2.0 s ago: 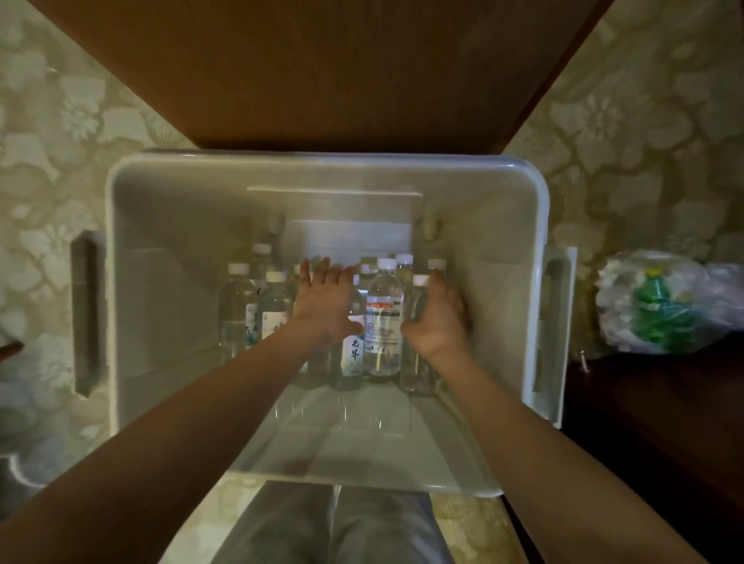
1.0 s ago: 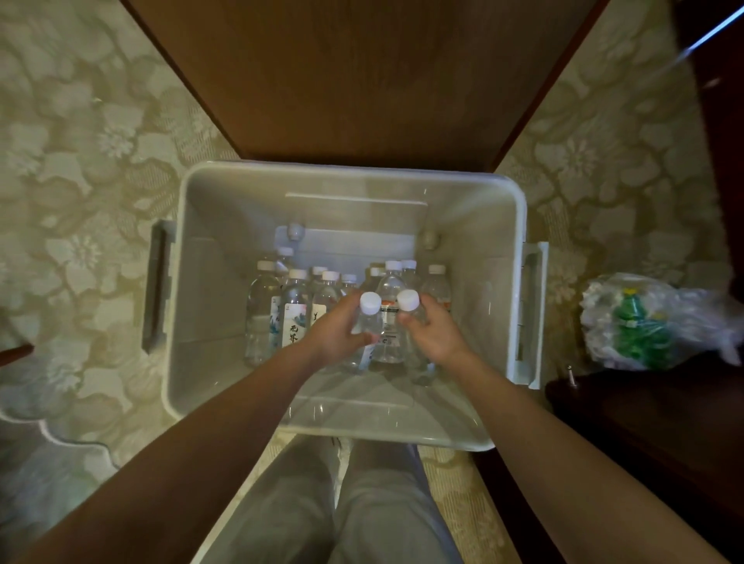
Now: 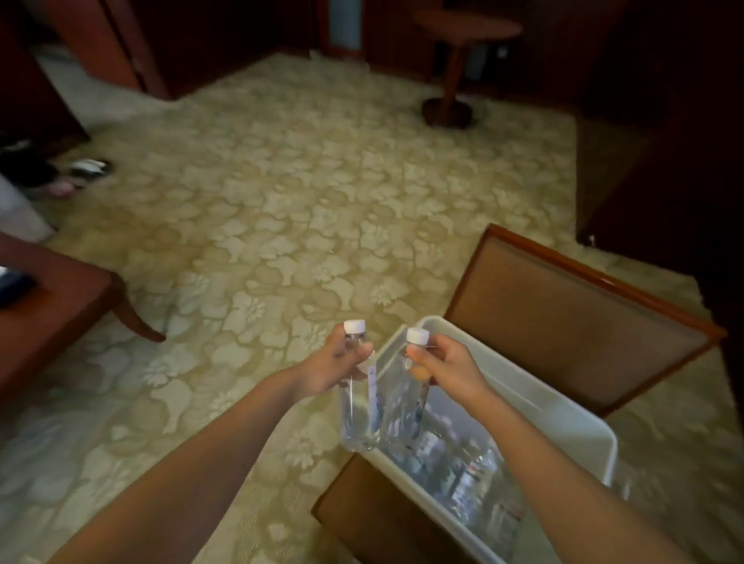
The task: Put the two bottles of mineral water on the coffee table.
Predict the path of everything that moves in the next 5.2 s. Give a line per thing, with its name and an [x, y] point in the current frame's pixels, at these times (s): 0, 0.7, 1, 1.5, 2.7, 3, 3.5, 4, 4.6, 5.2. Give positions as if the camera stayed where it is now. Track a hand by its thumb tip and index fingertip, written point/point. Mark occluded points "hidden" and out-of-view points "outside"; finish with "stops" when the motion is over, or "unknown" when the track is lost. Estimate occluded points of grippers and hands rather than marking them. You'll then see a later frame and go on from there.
clear water bottle with white cap: [358, 391] outside outside outside outside outside outside outside outside outside
clear water bottle with white cap: [408, 393] outside outside outside outside outside outside outside outside outside
left hand: [372, 346]/[363, 334] outside outside outside outside outside outside outside outside outside
right hand: [410, 349]/[409, 344] outside outside outside outside outside outside outside outside outside

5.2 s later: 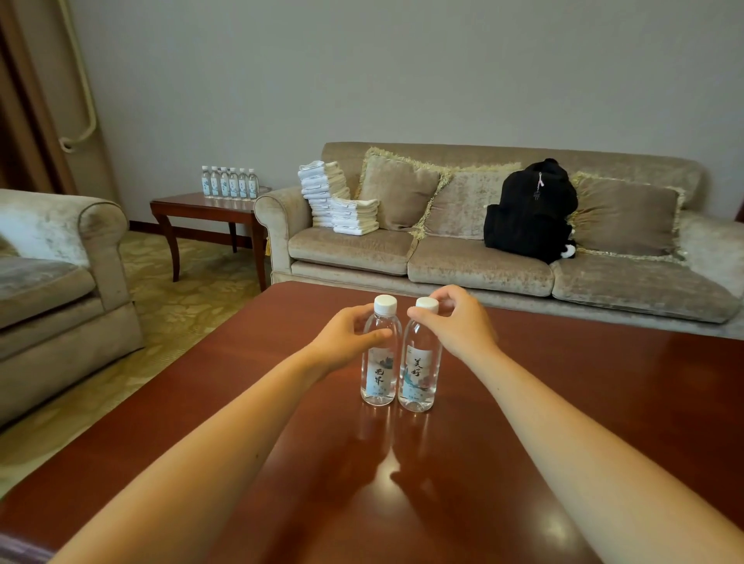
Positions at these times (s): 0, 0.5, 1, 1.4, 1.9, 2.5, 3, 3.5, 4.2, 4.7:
left hand: [392, 331]/[399, 315] [385, 326]/[395, 305] [385, 336]/[382, 302] [382, 352]/[357, 316] [381, 421]/[350, 364] [407, 339]/[378, 282] unknown
right hand: [408, 306]/[427, 305] [409, 306]/[424, 304] [417, 318]/[430, 301] [422, 357]/[453, 326] [404, 433]/[451, 372] [431, 345]/[494, 296] unknown

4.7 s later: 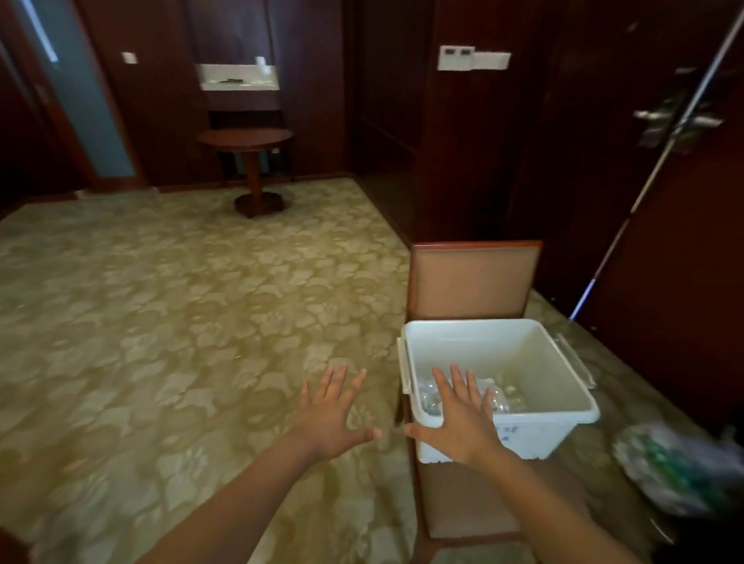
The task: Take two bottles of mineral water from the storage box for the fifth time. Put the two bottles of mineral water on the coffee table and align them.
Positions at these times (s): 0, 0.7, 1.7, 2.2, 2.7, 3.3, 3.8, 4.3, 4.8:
clear water bottle with white cap: hidden hidden [461, 422] [461, 422] [469, 416] [477, 397] [467, 353] [424, 425] outside
clear water bottle with white cap: hidden hidden [498, 413] [498, 413] [502, 417] [507, 396] [485, 355] [445, 399] outside
left hand: [386, 430]/[364, 366] [451, 365]/[449, 321] [476, 391]/[457, 367] [472, 402]/[452, 383] [481, 404]/[465, 383] [489, 391]/[474, 367] [475, 336]/[441, 326] [422, 409]/[385, 384] outside
right hand: [403, 423]/[437, 362] [478, 365]/[518, 332] [501, 388]/[508, 371] [490, 400]/[497, 387] [490, 407]/[494, 398] [504, 390]/[507, 376] [481, 347]/[477, 334] [444, 391]/[427, 370] outside/[333, 542]

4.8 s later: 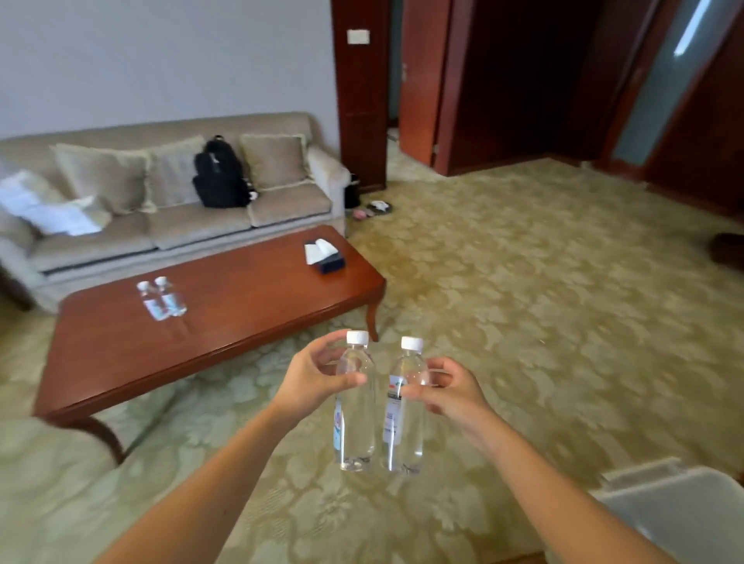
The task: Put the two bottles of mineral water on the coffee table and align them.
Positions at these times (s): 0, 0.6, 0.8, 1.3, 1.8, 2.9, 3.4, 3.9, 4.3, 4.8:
clear water bottle with white cap: [355, 404] [275, 337] [263, 311] [216, 273] [180, 241] [199, 287] [200, 298] stops
clear water bottle with white cap: [406, 408] [311, 322] [295, 294] [244, 258] [208, 228] [217, 279] [219, 292] stops
left hand: [369, 383]/[354, 337] [281, 311]/[259, 286] [270, 282]/[243, 265] [219, 249]/[195, 233] [180, 222]/[164, 205] [204, 282]/[190, 268] [208, 292]/[190, 279] [205, 304]/[190, 288] [209, 301]/[189, 288] [198, 284]/[194, 272]
right hand: [401, 393]/[418, 368] [303, 312]/[313, 293] [289, 285]/[294, 269] [237, 249]/[241, 237] [200, 220]/[206, 210] [214, 280]/[217, 268] [217, 294]/[221, 281] [224, 300]/[221, 284] [212, 302]/[220, 288] [208, 279]/[202, 272]

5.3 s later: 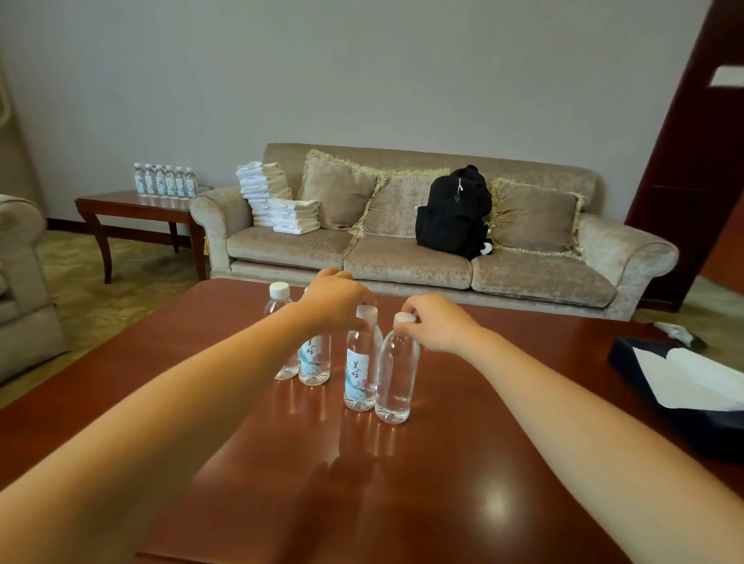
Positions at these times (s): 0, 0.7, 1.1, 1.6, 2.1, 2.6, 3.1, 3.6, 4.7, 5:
clear water bottle with white cap: [363, 361] [346, 338] stops
clear water bottle with white cap: [398, 370] [380, 347] stops
left hand: [372, 327]/[374, 302] [355, 310]/[355, 287] [356, 310]/[355, 289] [357, 308]/[356, 286] [357, 309]/[357, 289] [362, 324]/[361, 274] [346, 452]/[337, 372] [367, 450]/[354, 383] unknown
right hand: [397, 326]/[408, 328] [375, 304]/[389, 307] [368, 303]/[373, 297] [369, 305]/[383, 301] [370, 304]/[386, 301] [374, 316]/[395, 283] [375, 431]/[392, 371] [394, 442]/[411, 391] unknown

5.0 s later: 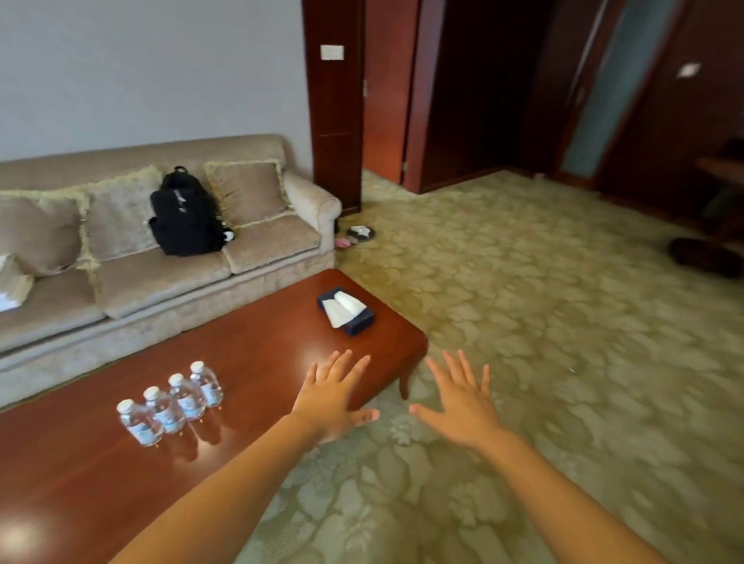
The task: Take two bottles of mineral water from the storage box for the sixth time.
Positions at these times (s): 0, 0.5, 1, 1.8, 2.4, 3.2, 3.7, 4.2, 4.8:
left hand: [383, 411]/[367, 353] outside/[604, 516] outside outside outside outside outside outside outside
right hand: [409, 400]/[429, 351] outside outside outside outside outside outside outside outside

